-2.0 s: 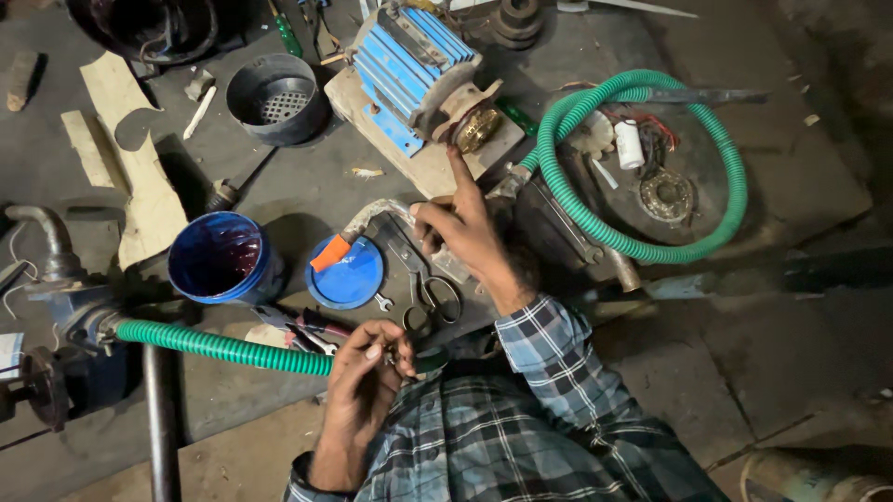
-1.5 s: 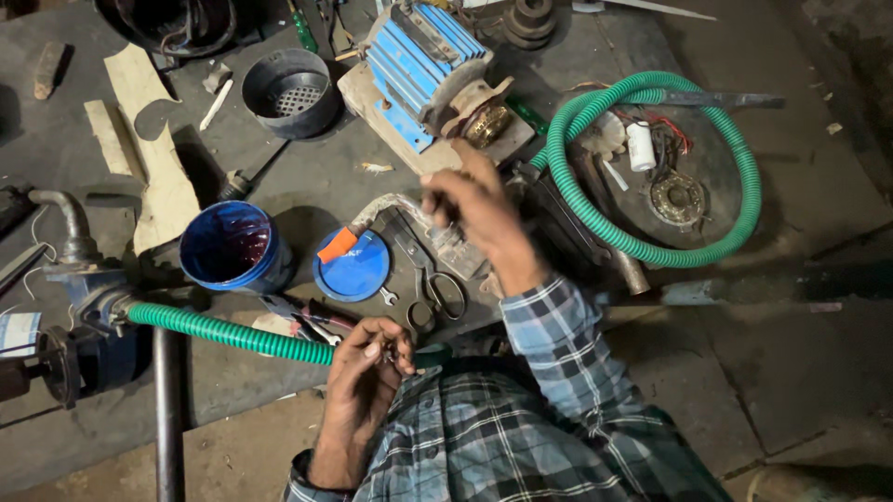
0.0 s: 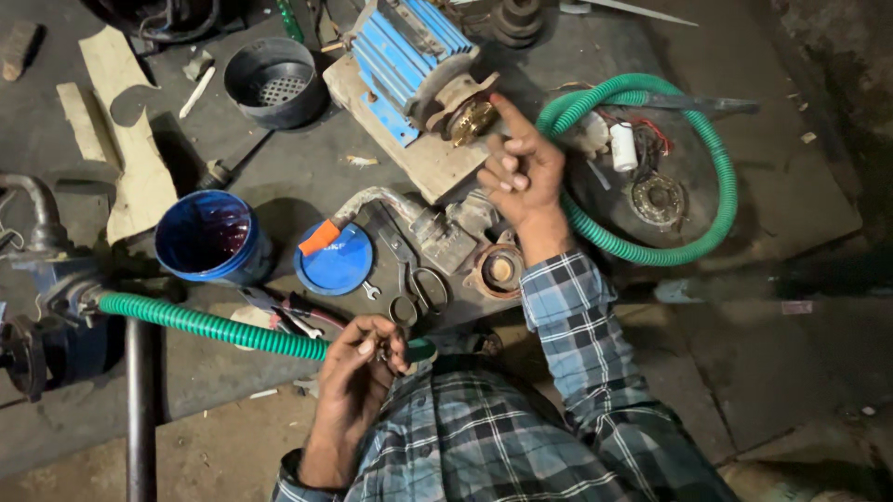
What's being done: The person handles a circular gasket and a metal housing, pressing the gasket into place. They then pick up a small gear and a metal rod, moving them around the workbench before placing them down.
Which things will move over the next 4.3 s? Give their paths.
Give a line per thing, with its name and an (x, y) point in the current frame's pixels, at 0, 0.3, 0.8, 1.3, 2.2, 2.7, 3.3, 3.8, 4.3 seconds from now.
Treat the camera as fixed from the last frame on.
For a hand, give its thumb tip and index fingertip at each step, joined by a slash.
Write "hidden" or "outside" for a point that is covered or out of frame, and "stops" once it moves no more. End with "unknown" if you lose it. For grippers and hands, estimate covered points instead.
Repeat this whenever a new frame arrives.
small round toothed metal gear (impeller): hidden hidden hidden hidden hidden (658, 152) (610, 165) (523, 277) (491, 293)
bunch of small metal bolts: (382, 350) (388, 345) (389, 341) (389, 341) (387, 345) (396, 338) (410, 328) hidden hidden
left hand: (368, 342)/(389, 327) (374, 336)/(393, 322) (376, 330)/(396, 317) (376, 332)/(395, 318) (375, 335)/(394, 319) (382, 331)/(400, 316) (397, 317)/(415, 303) (450, 283)/(468, 254) (449, 301)/(480, 249)
right hand: (517, 142)/(491, 95) (480, 104)/(495, 117) (516, 135)/(495, 96) (464, 156)/(456, 95) (674, 115)/(729, 69) (640, 131)/(686, 94) (632, 174)/(694, 117) (540, 283)/(610, 231) (505, 330)/(573, 333)

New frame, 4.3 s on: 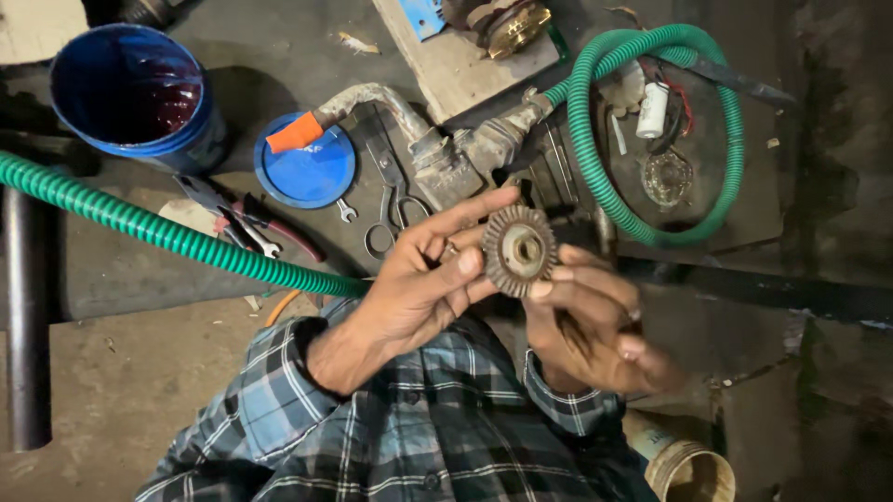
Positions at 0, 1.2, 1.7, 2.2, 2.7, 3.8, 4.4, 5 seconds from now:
small round toothed metal gear (impeller): (520, 251) (539, 265) (524, 284) (517, 290) (515, 290) (513, 270) (554, 208) (543, 51)
left hand: (473, 252)/(510, 193) (472, 276)/(495, 210) (466, 273)/(491, 225) (459, 274)/(488, 231) (458, 273)/(488, 229) (455, 257)/(482, 216) (458, 226)/(489, 215) (449, 233)/(482, 227)
right hand: (521, 293)/(623, 322) (563, 298)/(632, 245) (527, 330)/(587, 257) (511, 334)/(569, 269) (506, 336)/(565, 267) (523, 320)/(574, 252) (525, 234)/(613, 174) (492, 58)/(582, 15)

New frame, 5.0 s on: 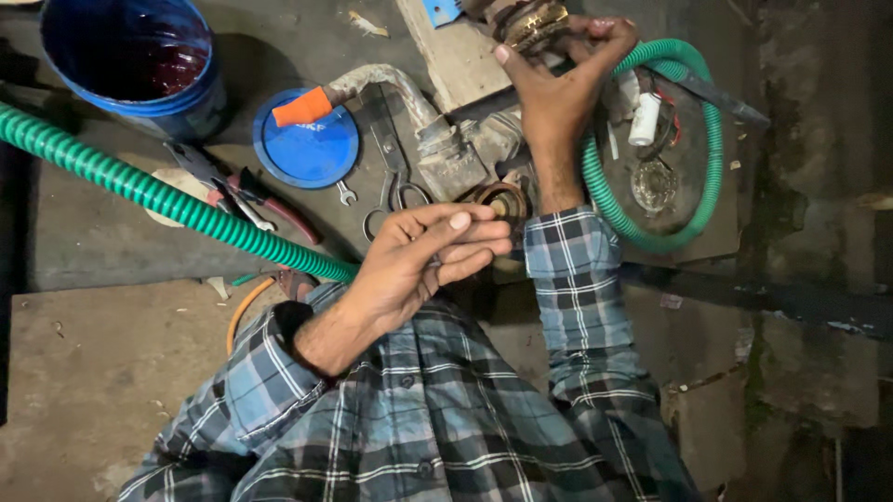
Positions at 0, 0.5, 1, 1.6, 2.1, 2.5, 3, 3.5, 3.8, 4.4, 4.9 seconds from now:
small round toothed metal gear (impeller): (553, 50) (560, 50) (600, 28) outside outside outside outside (441, 35) (316, 47) stops
bunch of small metal bolts: hidden hidden hidden (429, 262) hidden hidden hidden (357, 260) (330, 258) (381, 248) (386, 250)
left hand: (458, 217)/(488, 213) (459, 215)/(488, 212) (460, 216)/(490, 213) (450, 218)/(480, 213) (444, 222)/(475, 213) (444, 220)/(475, 214) (439, 218)/(469, 210) (364, 209)/(404, 202) (313, 197)/(386, 183) (310, 177)/(426, 162) (338, 186)/(427, 181)
right hand: (502, 53)/(592, 19) (511, 57)/(599, 21) (598, 26)/outside (599, 9)/outside outside outside (607, 17)/outside (409, 49)/outside (376, 60)/outside (475, 248)/(488, 184) (477, 136)/(516, 74)

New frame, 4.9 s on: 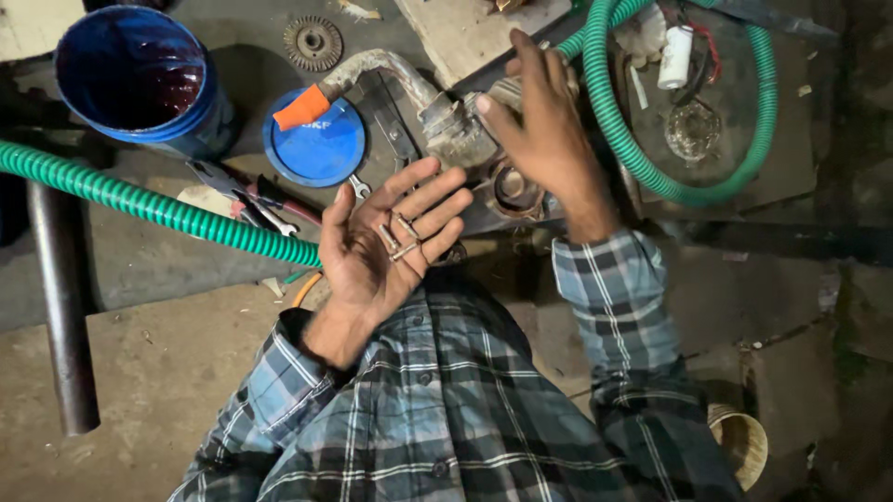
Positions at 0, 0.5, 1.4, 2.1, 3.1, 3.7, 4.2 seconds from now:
bunch of small metal bolts: (399, 238) (390, 238) (384, 242) (391, 241) (380, 237) (389, 249) (445, 264)
left hand: (341, 181)/(432, 162) (332, 185)/(423, 166) (331, 193)/(414, 173) (341, 192)/(425, 177) (332, 187)/(413, 168) (341, 202)/(413, 190) (407, 218)/(469, 211)
right hand: (483, 106)/(517, 31) (540, 27)/outside (555, 6)/outside (541, 10)/outside (582, 171)/(570, 127) (630, 190)/(638, 163) (694, 208)/(705, 192)

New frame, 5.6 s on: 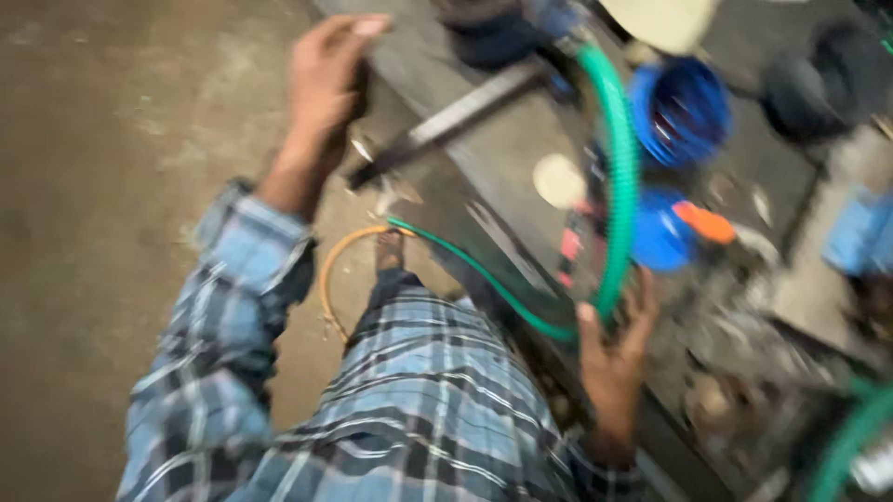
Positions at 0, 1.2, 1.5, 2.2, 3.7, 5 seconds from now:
green ribbed hose attached to a dark blue pump: (622, 188) (606, 163) (599, 168) (439, 59) (358, 73) (361, 125)
left hand: (368, 32)/(382, 34) outside outside outside outside (250, 97)/(265, 116)
right hand: (585, 309)/(649, 275) (558, 242)/(607, 194) (546, 237)/(609, 189) (394, 135)/(454, 109) (300, 109)/(336, 104) (302, 242)/(335, 227)

